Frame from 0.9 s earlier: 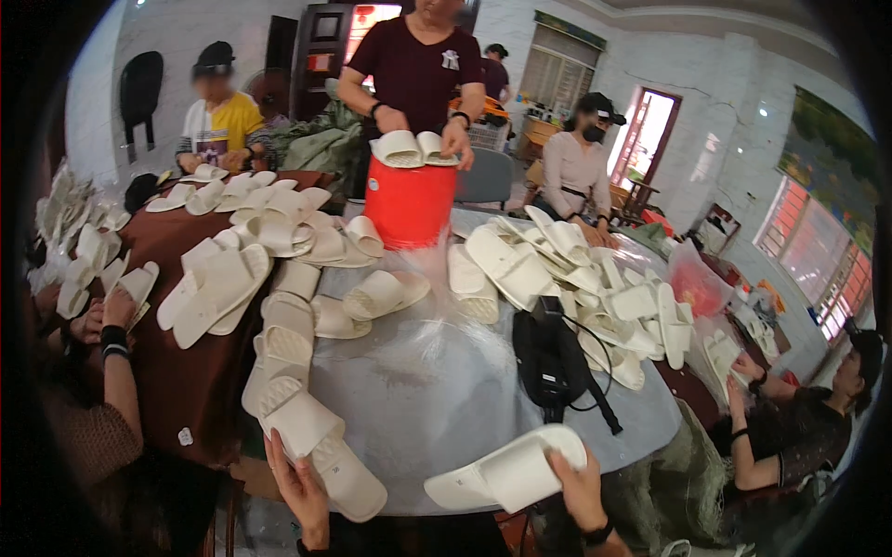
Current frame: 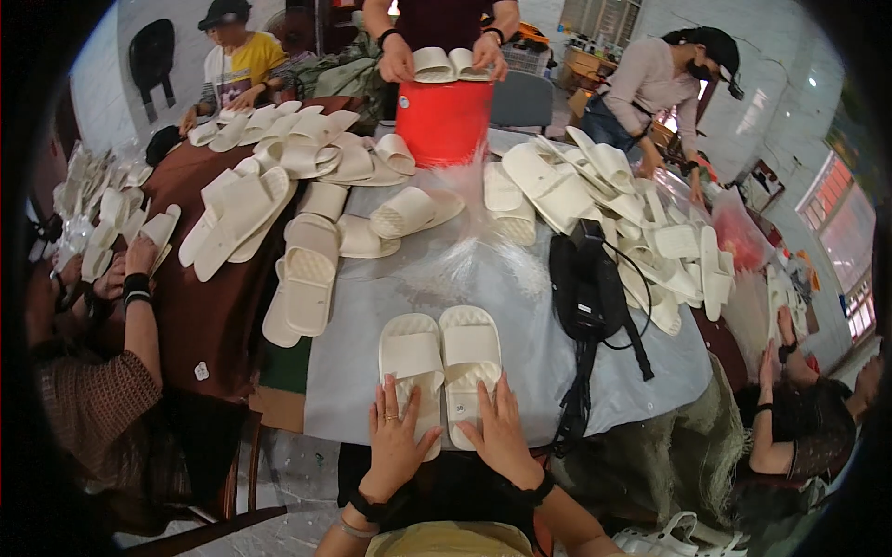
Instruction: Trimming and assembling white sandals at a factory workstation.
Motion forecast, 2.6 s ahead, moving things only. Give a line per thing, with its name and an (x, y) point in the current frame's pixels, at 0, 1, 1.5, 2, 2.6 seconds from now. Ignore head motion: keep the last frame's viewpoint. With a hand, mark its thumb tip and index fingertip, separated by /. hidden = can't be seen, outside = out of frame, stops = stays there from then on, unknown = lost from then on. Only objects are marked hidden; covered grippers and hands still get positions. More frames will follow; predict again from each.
white slide sandal: (411, 380) (402, 403) stops
white slide sandal: (471, 375) (462, 392) stops
thin clear plastic tie: hidden hidden hidden (673, 442) (482, 498)
left hand: (438, 431)/(414, 393) (456, 298)/(452, 260) (500, 297)/(516, 258) (494, 292)/(502, 258) (472, 520)/(486, 503)
right hand: (462, 422)/(488, 383) (519, 290)/(531, 284) (514, 298)/(519, 296) (730, 436)/(709, 439) (492, 486)/(493, 486)

